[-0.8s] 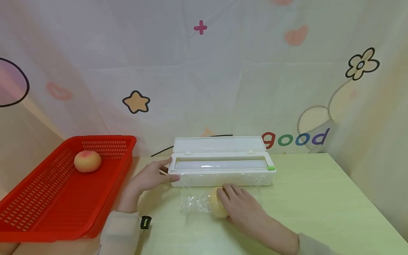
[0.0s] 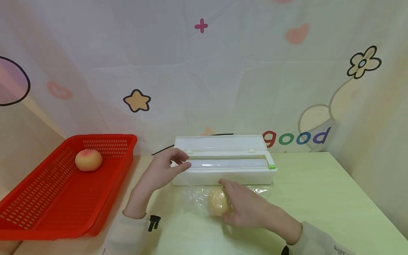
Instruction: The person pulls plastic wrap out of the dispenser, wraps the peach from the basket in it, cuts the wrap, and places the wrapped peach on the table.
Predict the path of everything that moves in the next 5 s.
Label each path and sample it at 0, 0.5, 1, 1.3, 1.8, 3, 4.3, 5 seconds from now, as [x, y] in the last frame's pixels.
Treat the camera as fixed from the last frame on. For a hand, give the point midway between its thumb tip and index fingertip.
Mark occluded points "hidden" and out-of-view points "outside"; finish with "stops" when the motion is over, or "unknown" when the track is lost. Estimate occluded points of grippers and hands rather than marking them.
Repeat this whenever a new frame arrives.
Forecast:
yellow-pink peach: [222, 202] [221, 202] [221, 203] [221, 202] [221, 204] [227, 187] [226, 179] [222, 183]
clear plastic wrap sheet: [212, 199] [214, 203] [216, 203] [216, 202] [214, 206] [224, 186] [224, 178] [222, 181]
left hand: [192, 161] [210, 187] [215, 195] [215, 194] [211, 194] [213, 181] [216, 165] [215, 164]
right hand: [221, 194] [221, 196] [222, 192] [222, 187] [219, 199] [226, 185] [225, 180] [221, 182]

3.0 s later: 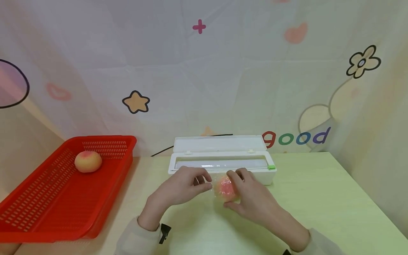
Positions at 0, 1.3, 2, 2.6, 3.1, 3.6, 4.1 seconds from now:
yellow-pink peach: [226, 188] [225, 180] [221, 184] [221, 184] [221, 183] [223, 181] [225, 178]
clear plastic wrap sheet: [223, 187] [224, 179] [221, 182] [221, 183] [221, 182] [223, 180] [225, 177]
left hand: [212, 182] [215, 166] [214, 165] [217, 169] [217, 168] [219, 164] [224, 166]
right hand: [225, 186] [224, 181] [220, 183] [220, 184] [221, 183] [223, 181] [224, 178]

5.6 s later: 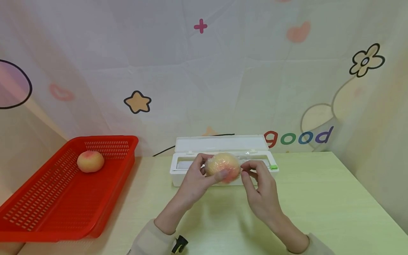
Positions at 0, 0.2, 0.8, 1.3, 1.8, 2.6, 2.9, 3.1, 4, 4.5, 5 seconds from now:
yellow-pink peach: [223, 168] [224, 168] [227, 170] [228, 172] [229, 173] [230, 175] [228, 174] [228, 174] [231, 179] [229, 179] [228, 177]
clear plastic wrap sheet: [226, 167] [226, 167] [228, 169] [229, 170] [229, 172] [230, 174] [228, 173] [228, 173] [231, 178] [229, 178] [228, 176]
left hand: [222, 162] [222, 163] [225, 165] [227, 167] [228, 168] [229, 169] [228, 168] [228, 169] [230, 174] [229, 172] [228, 170]
right hand: [241, 167] [242, 166] [244, 164] [244, 166] [244, 166] [242, 167] [239, 165] [236, 166] [231, 171] stops

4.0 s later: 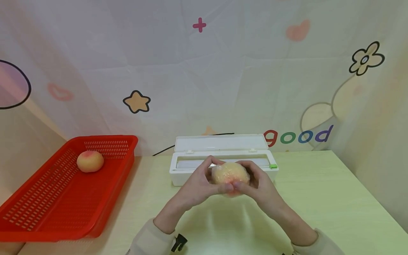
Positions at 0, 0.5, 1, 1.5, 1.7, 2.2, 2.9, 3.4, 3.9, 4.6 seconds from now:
yellow-pink peach: [230, 178] [228, 178] [228, 176] [229, 181] [232, 183] [257, 184] [299, 187] [330, 186] [338, 185] [345, 187]
clear plastic wrap sheet: [230, 177] [228, 177] [228, 175] [229, 179] [232, 181] [257, 183] [299, 187] [330, 186] [338, 185] [345, 190]
left hand: [229, 173] [228, 171] [228, 169] [229, 168] [230, 168] [221, 165] [198, 163] [192, 163] [191, 161] [189, 159]
right hand: [231, 170] [230, 170] [231, 168] [225, 178] [228, 180] [250, 180] [292, 183] [323, 182] [333, 180] [284, 167]

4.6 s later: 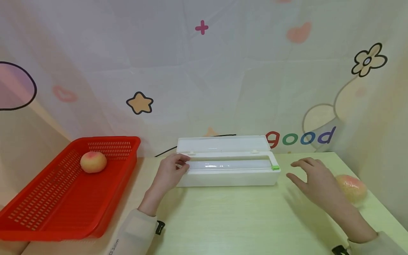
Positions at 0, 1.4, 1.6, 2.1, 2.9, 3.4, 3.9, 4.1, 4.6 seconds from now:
clear plastic wrap sheet: [228, 166] [226, 163] [226, 163] [226, 162] [226, 162] [226, 160] [225, 158] stops
left hand: [191, 161] [190, 158] [190, 158] [189, 157] [192, 159] [192, 157] [191, 153] [192, 152] [191, 149]
right hand: [286, 168] [262, 160] [262, 158] [260, 155] [259, 156] [260, 153] [261, 150] [262, 149] [263, 147]

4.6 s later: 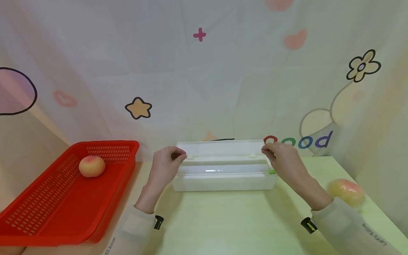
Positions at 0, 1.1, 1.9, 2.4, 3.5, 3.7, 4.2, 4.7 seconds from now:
clear plastic wrap sheet: [224, 160] [224, 156] [224, 154] [225, 153] [226, 150] [226, 150] [227, 152] [227, 154]
left hand: [189, 153] [186, 149] [183, 145] [181, 142] [178, 140] [177, 141] [175, 142] [172, 145]
right hand: [261, 151] [265, 146] [269, 144] [272, 141] [277, 139] [279, 139] [282, 142] [286, 144]

